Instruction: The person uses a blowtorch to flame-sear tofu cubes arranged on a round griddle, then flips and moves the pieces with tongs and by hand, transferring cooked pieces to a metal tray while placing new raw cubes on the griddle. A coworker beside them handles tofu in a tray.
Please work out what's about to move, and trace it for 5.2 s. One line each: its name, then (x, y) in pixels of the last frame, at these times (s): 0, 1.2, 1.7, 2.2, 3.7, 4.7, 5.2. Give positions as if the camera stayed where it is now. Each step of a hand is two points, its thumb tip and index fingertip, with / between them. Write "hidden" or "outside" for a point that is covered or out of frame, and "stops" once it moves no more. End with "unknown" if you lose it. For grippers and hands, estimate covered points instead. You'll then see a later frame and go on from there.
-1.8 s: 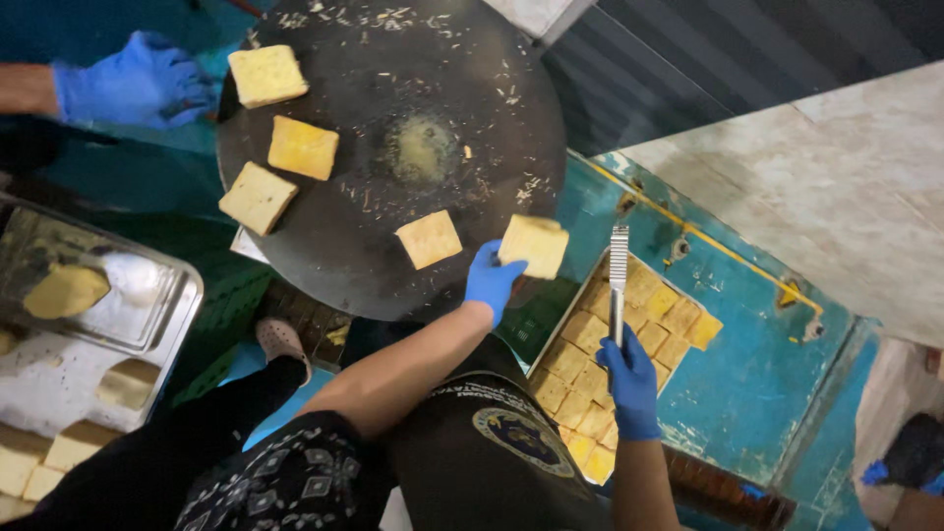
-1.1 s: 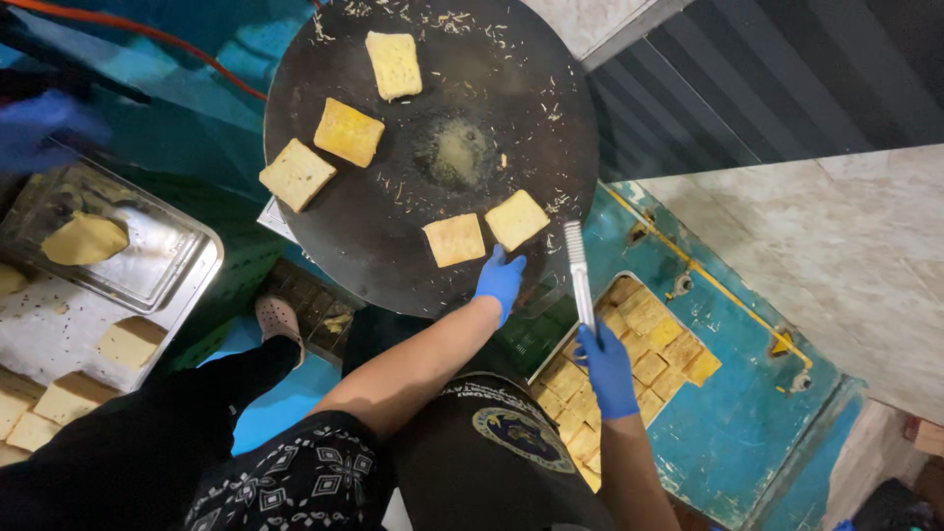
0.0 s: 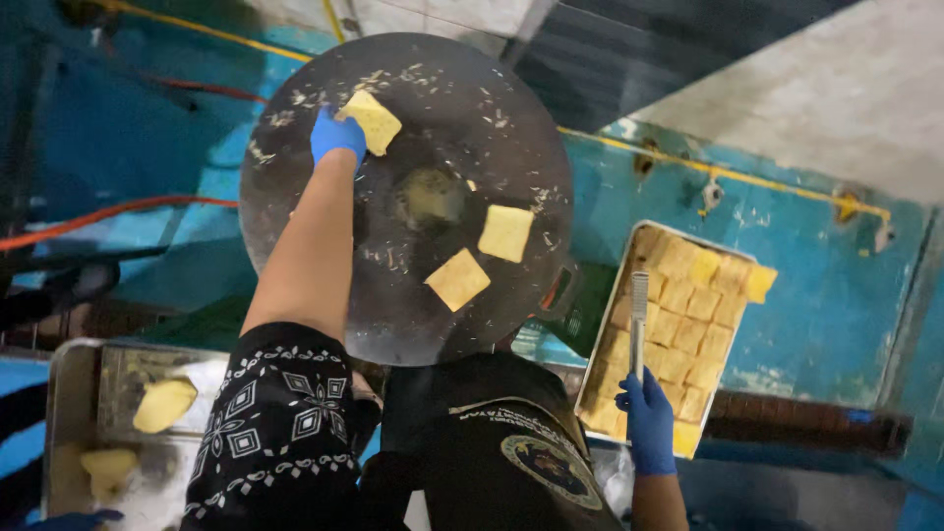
metal tongs: (639, 327) (611, 296) (629, 322) (642, 338) (577, 285) (598, 306) (600, 309)
pale yellow tofu cube: (370, 121) (493, 162) stops
golden yellow tofu cube: hidden (332, 230) (310, 169) (416, 117) (406, 111) (427, 118) (435, 118)
left hand: (348, 113)/(333, 98) (337, 253)/(324, 204) (313, 194)/(281, 164) (410, 134)/(400, 84) (394, 134)/(380, 135) (433, 130)/(391, 125) (438, 127)/(393, 119)
right hand: (633, 379)/(633, 367) (613, 347)/(617, 332) (625, 373)/(634, 355) (637, 390)/(647, 372) (586, 343)/(576, 344) (602, 362)/(608, 341) (603, 365)/(610, 342)

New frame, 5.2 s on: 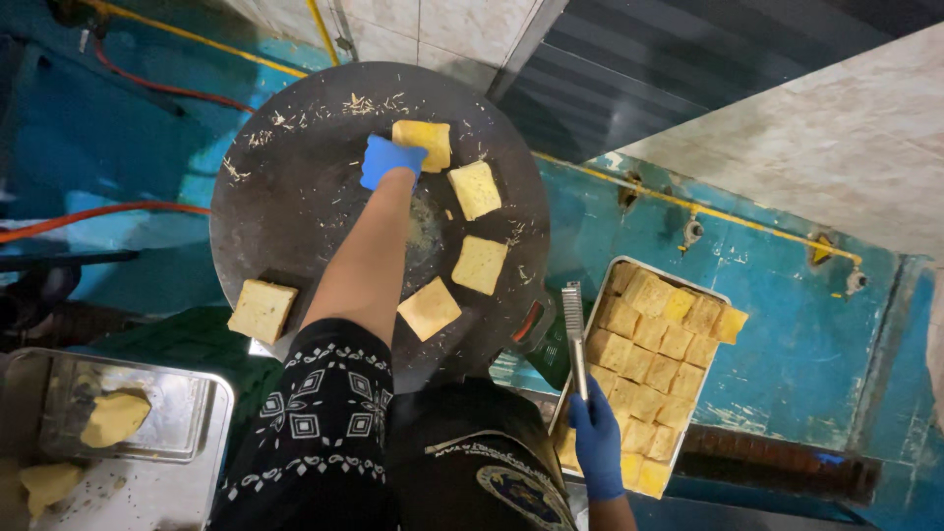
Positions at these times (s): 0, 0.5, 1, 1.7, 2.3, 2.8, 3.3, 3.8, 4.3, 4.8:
metal tongs: (575, 342) (567, 317) (608, 354) (610, 459) (602, 444) (589, 403) (590, 401) (589, 399) (613, 385) (619, 374)
golden yellow tofu cube: (422, 145) (486, 174) (654, 401) (570, 364) (611, 347) (616, 331) (619, 335) (624, 332) stops
left hand: (425, 153)/(380, 142) (455, 210)/(475, 177) (581, 394)/(606, 425) (556, 358)/(546, 334) (600, 338)/(597, 311) (593, 333)/(587, 323) (596, 344)/(587, 318) (598, 337)/(591, 318) (590, 341)/(576, 336) (600, 339)/(578, 327)
right hand: (575, 399)/(583, 376) (570, 375)/(559, 365) (615, 408)/(595, 389) (593, 493)/(592, 478) (590, 484)/(588, 470) (590, 436)/(582, 426) (590, 440)/(588, 428) (589, 431)/(587, 421) (610, 425)/(610, 414) (618, 411)/(626, 400)

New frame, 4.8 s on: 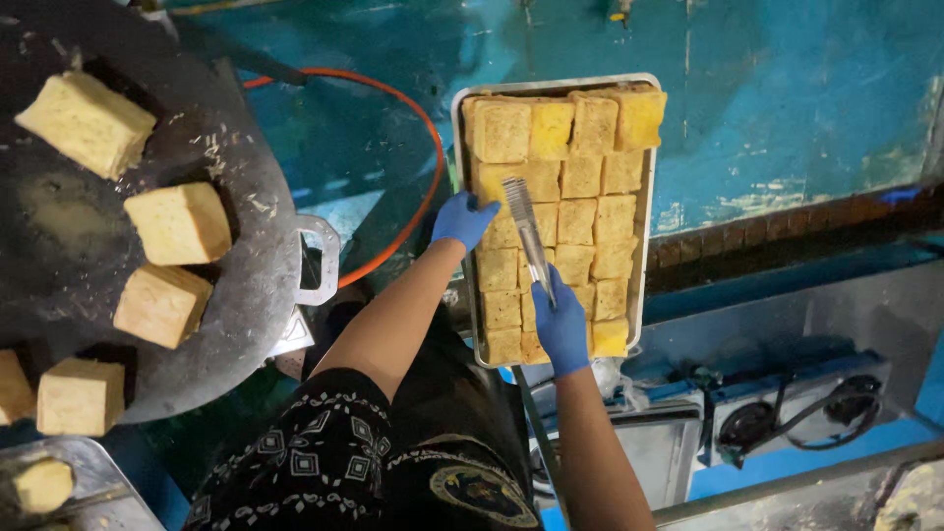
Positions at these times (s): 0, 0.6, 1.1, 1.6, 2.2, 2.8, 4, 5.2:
metal tongs: (531, 239) (533, 227) (406, 225) (254, 318) (228, 315) (55, 173) (40, 279) (142, 326)
golden yellow tofu cube: (497, 183) (477, 190) stops
speckled pale tofu cube: (12, 386) (12, 386) (12, 386) (12, 386) (12, 386) (12, 386) (12, 386) (21, 342)
pale yellow tofu cube: (80, 398) (80, 398) (80, 398) (80, 398) (94, 345) outside outside outside
left hand: (500, 202)/(476, 195) (494, 213)/(472, 172) (304, 257)/(305, 245) (131, 378)/(95, 381) (129, 343)/(113, 327) (184, 324)/(167, 304) (133, 379)/(135, 370) (25, 360)/(12, 349)
right hand: (538, 287)/(552, 266) (540, 285)/(552, 265) (444, 279)/(443, 255) (299, 328)/(306, 313) (272, 330)/(273, 323) (58, 198)/(86, 206) (64, 299)/(86, 298) (181, 336)/(189, 326)

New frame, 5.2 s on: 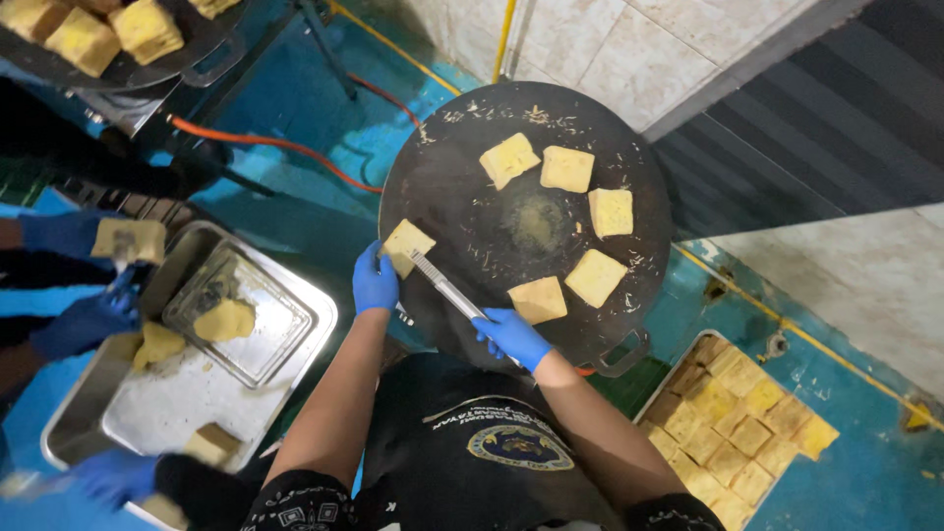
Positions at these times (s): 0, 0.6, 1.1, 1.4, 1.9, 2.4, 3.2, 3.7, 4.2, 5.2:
metal tongs: (454, 294) (518, 269) (602, 368) (574, 362) (579, 327) (560, 213) (530, 199) (521, 255) (501, 270) (565, 338)
pinkish browned tofu cube: (538, 299) (538, 299) (538, 299) (537, 298) (511, 302) stops
speckled pale tofu cube: (407, 246) (469, 223) (470, 225) (470, 225) (470, 225) (470, 225) (470, 225) (470, 225) (462, 222) (457, 224)
ragged yellow tofu cube: (509, 159) (509, 159) (509, 159) (509, 159) (509, 159) (509, 159) (489, 156) stops
left hand: (386, 252)/(378, 238) (455, 239)/(455, 229) (504, 314)/(503, 298) (513, 313)/(509, 297) (479, 281)/(477, 269) (538, 368)/(535, 365) (532, 385)/(526, 389) (473, 286)/(474, 290) (452, 243)/(445, 224) (546, 365)/(534, 370)
right hand: (475, 320)/(470, 316) (533, 299)/(543, 284) (617, 407)/(632, 394) (587, 402)/(604, 383) (592, 379)/(593, 366) (559, 237)/(552, 243) (544, 230)/(544, 227) (544, 286)/(546, 272) (521, 301)/(527, 283) (582, 381)/(593, 360)

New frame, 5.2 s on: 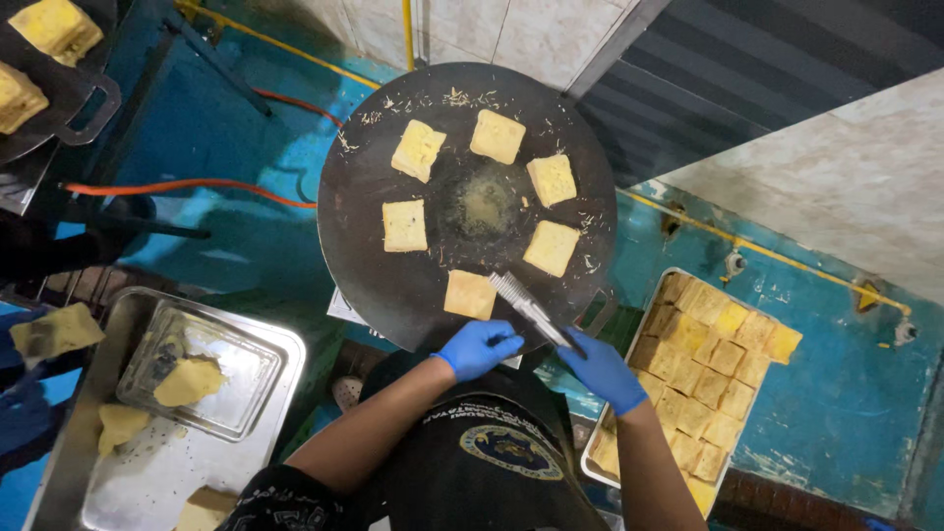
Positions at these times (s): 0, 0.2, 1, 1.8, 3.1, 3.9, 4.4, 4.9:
metal tongs: (534, 313) (537, 263) (507, 182) (519, 200) (529, 235) (495, 279) (465, 255) (498, 260)
left hand: (520, 345)/(510, 353) (516, 343)/(512, 344) (425, 357)/(429, 355) (396, 386)/(379, 387) (423, 363)/(406, 365) (403, 362)/(392, 361) (441, 319)/(416, 302) (488, 309)/(460, 289)
right hand: (559, 350)/(565, 326) (563, 310)/(559, 291) (511, 201)/(505, 208) (520, 221)/(515, 221) (550, 284)/(548, 278) (525, 310)/(520, 267) (508, 253)/(484, 228) (547, 251)/(516, 232)

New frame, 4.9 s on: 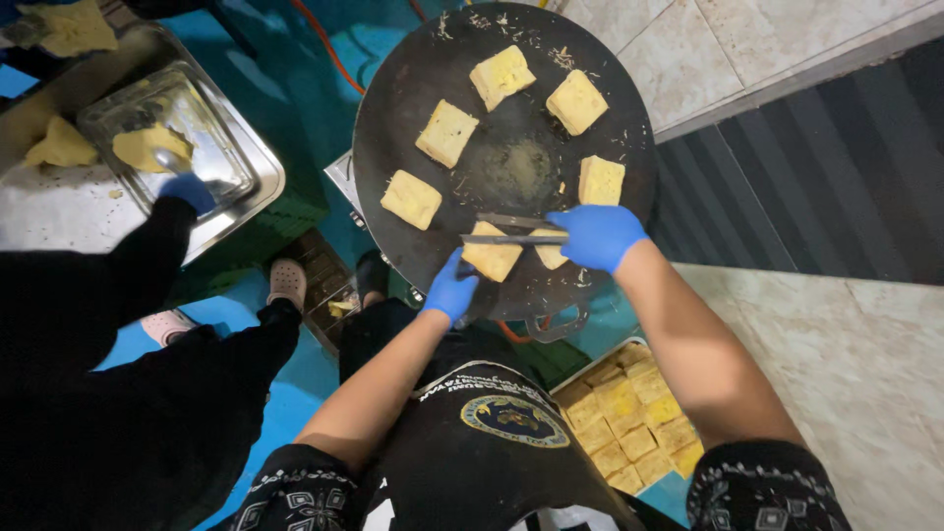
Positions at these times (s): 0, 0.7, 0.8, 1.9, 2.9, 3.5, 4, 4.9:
metal tongs: (519, 232) (447, 271) (456, 277) (497, 389) (472, 507) (447, 493) (475, 438) (524, 313)
pale yellow tofu cube: (410, 199) (421, 205) (435, 209) (456, 200) stops
left hand: (476, 275)/(462, 245) (389, 197)/(397, 178) (400, 199)/(411, 183) (467, 330)/(474, 327) (459, 416)/(477, 419) (339, 337)/(326, 334) (348, 347)/(344, 337) (382, 237)/(371, 233)
right hand: (566, 249)/(550, 218) (460, 325)/(472, 299) (463, 325)/(480, 300) (454, 422)/(476, 426) (436, 508)/(444, 519) (420, 505)/(412, 500) (459, 461)/(450, 453) (520, 347)/(511, 350)

